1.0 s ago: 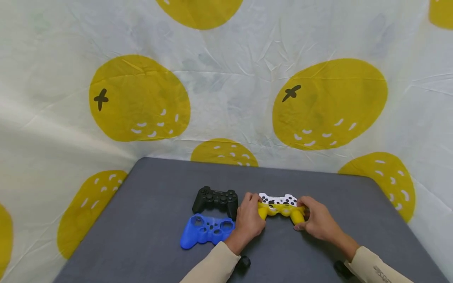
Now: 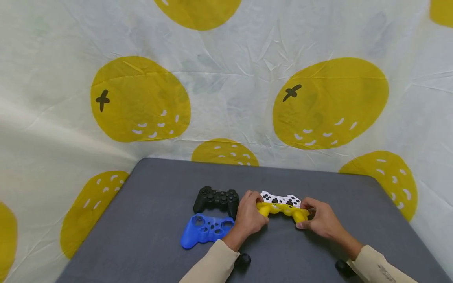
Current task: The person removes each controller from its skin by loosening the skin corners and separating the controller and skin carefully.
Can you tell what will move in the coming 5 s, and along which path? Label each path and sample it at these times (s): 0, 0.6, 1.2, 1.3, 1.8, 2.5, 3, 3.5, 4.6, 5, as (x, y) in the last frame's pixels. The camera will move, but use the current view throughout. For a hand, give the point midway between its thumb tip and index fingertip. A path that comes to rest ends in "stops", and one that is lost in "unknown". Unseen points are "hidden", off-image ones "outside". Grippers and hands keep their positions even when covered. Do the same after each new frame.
yellow silicone controller skin: (282, 210) (282, 211) (282, 210) (282, 209) (282, 210) (281, 213) (282, 213) (282, 214) (281, 221) (281, 222)

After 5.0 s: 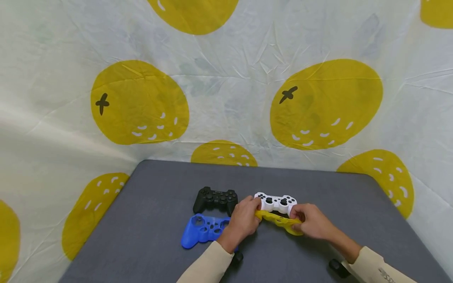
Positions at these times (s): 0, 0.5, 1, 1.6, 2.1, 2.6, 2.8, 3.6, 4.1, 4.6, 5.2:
right hand: (298, 227) (296, 230) (295, 231) (297, 220) (296, 214) (299, 215) (299, 212) (300, 215) (302, 215) (304, 215) (308, 223)

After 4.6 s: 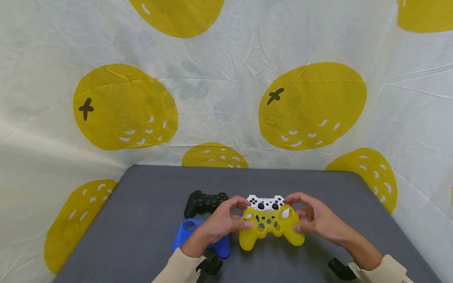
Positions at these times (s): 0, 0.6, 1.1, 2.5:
yellow silicone controller skin: (270, 223) (272, 226) (272, 231) (272, 238)
left hand: (256, 217) (258, 219) (259, 224) (259, 231)
right hand: (293, 216) (297, 224) (297, 229) (296, 239)

